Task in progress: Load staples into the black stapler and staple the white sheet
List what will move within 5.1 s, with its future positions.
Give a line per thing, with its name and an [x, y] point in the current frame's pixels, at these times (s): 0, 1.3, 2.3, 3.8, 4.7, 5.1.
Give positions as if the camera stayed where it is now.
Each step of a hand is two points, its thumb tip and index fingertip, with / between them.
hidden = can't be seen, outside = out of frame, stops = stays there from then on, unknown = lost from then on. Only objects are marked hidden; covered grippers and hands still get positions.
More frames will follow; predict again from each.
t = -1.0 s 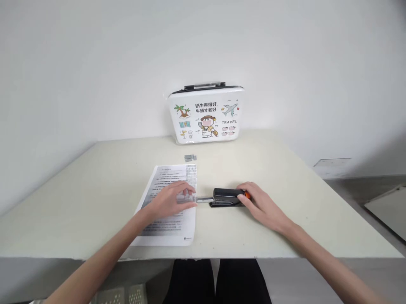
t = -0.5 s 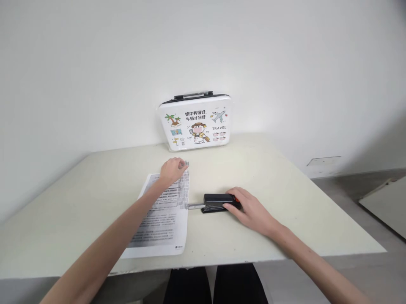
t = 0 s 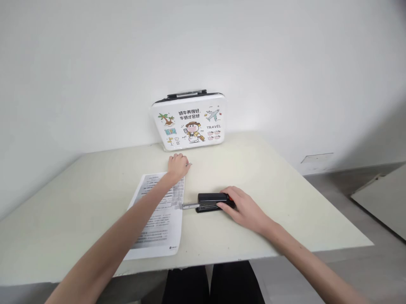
black stapler: [214, 202] [217, 202] [216, 202] [216, 204] [217, 205] [225, 209]
white printed sheet: [155, 215] [155, 215] [155, 215] [155, 215] [161, 228] [175, 226]
left hand: [190, 164]/[187, 165] [183, 206]/[188, 204] [184, 212]/[189, 208] [193, 213]/[190, 204] [170, 270]/[191, 247] [182, 270]/[206, 250]
right hand: [220, 203]/[220, 199] [221, 205]/[223, 201] [221, 205]/[222, 201] [221, 205]/[221, 198] [222, 208]/[222, 200] [228, 214]/[228, 206]

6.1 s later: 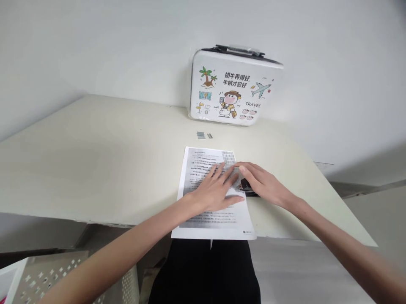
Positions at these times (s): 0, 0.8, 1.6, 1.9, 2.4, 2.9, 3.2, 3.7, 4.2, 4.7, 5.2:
black stapler: [249, 186] [245, 185] [241, 187] [256, 185] [251, 187] [255, 187] [257, 186] [255, 166] [255, 163] [260, 157] [268, 155]
white printed sheet: [212, 190] [212, 189] [213, 189] [212, 190] [206, 193] [198, 195] [198, 195] [198, 195] [196, 193] [228, 184] [264, 171]
left hand: [244, 200]/[243, 171] [246, 198]/[241, 172] [246, 197]/[239, 173] [244, 197]/[237, 173] [237, 201]/[234, 177] [227, 195]/[228, 177] [224, 189]/[228, 176] [220, 186]/[226, 174] [181, 189]/[188, 170] [211, 196]/[216, 173] [253, 181]/[252, 165]
right hand: [242, 168]/[232, 168] [235, 171]/[230, 171] [236, 175]/[228, 167] [232, 175]/[226, 165] [252, 172]/[239, 173] [275, 175]/[260, 184] [260, 189]/[253, 183] [254, 170]/[252, 168] [255, 165]/[251, 164] [261, 158]/[258, 161] [266, 157]/[266, 153]

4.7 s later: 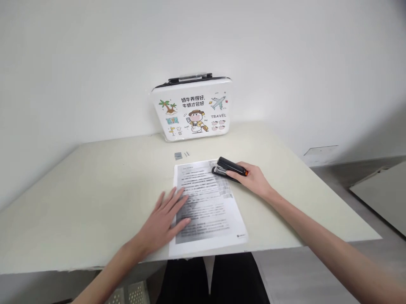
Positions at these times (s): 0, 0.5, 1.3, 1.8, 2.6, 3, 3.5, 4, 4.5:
black stapler: [230, 169] [235, 166] [233, 165] [234, 164] [208, 173] stops
white printed sheet: [205, 203] [240, 181] [263, 174] stops
left hand: [188, 220]/[191, 195] [229, 195]/[228, 177] [249, 186]/[248, 170] [200, 175]/[205, 173] [189, 169]/[193, 170] [186, 167]/[189, 168] [179, 167]/[183, 167] [176, 165]/[179, 166] [174, 161]/[180, 163]
right hand: [227, 171]/[231, 172] [232, 169]/[234, 164] [231, 168]/[233, 164] [230, 166]/[234, 165] [206, 175]/[210, 174] [219, 161]/[215, 169] [220, 162]/[216, 169] [220, 163]/[218, 171] [210, 178]/[210, 172]

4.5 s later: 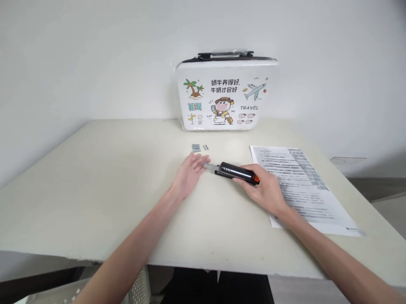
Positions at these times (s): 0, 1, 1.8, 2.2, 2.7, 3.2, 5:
black stapler: [237, 173] [234, 178] [239, 170] [244, 167] [243, 168] [241, 171] [175, 147]
strip of staples: hidden hidden [214, 170] [206, 176] [202, 171] [211, 176] hidden
left hand: [195, 153]/[202, 156] [203, 164]/[213, 163] [213, 167]/[219, 166] [210, 166]/[211, 170] [213, 168]/[212, 154] [219, 174]/[223, 162] [235, 196]/[248, 179]
right hand: [237, 178]/[238, 172] [241, 180]/[234, 185] [252, 175]/[241, 174] [249, 171]/[247, 168] [245, 172]/[247, 167] [240, 174]/[244, 167] [230, 180]/[229, 180]

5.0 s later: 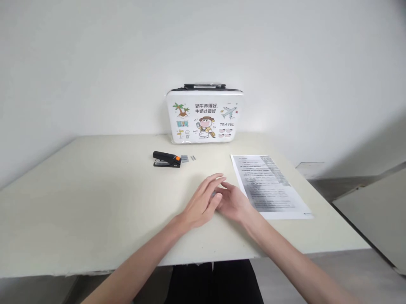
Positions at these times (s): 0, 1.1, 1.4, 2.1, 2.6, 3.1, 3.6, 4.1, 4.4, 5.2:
black stapler: [167, 160] [167, 160] [167, 160] [167, 160] [164, 164] [187, 166] [232, 188] [239, 194] stops
white printed sheet: [266, 183] [266, 183] [263, 184] [170, 218] [165, 218] [164, 216] [162, 214] [166, 211] stops
left hand: [218, 194]/[227, 179] [221, 192]/[223, 189] [221, 195]/[223, 192] [164, 201]/[165, 186] [156, 200]/[157, 190] [156, 199]/[157, 187] [155, 194]/[157, 181] [186, 187]/[184, 180] [210, 191]/[208, 188] [218, 198]/[211, 196]
right hand: [215, 183]/[214, 184] [272, 185]/[268, 175] [267, 195]/[262, 182] [186, 216]/[176, 205] [170, 167]/[169, 159] [191, 170]/[197, 163] [240, 193]/[239, 184] [250, 189]/[242, 187] [255, 185]/[245, 184] [254, 186]/[245, 192]

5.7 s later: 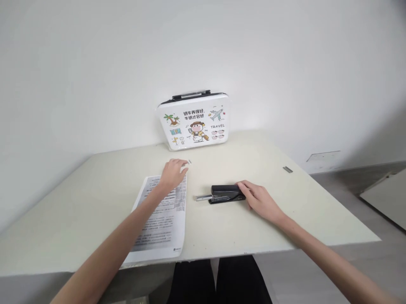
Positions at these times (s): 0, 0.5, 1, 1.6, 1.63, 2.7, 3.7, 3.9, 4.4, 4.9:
strip of staples: [189, 162] [190, 162] [197, 172] [193, 179] [193, 180] [203, 196] [204, 199] [206, 206] hidden hidden
left hand: [186, 168]/[189, 165] [192, 163]/[192, 163] [197, 171]/[196, 172] [192, 179]/[193, 190] [193, 181]/[194, 190] [204, 199]/[207, 198] [197, 202]/[201, 201] [201, 210]/[203, 211] [219, 203]/[217, 189] [175, 239]/[180, 213]
right hand: [239, 184]/[237, 194] [240, 182]/[237, 193] [240, 182]/[238, 194] [240, 183]/[240, 195] [240, 183]/[240, 195] [240, 184]/[240, 195] [238, 187]/[236, 193] [232, 201]/[233, 192] stops

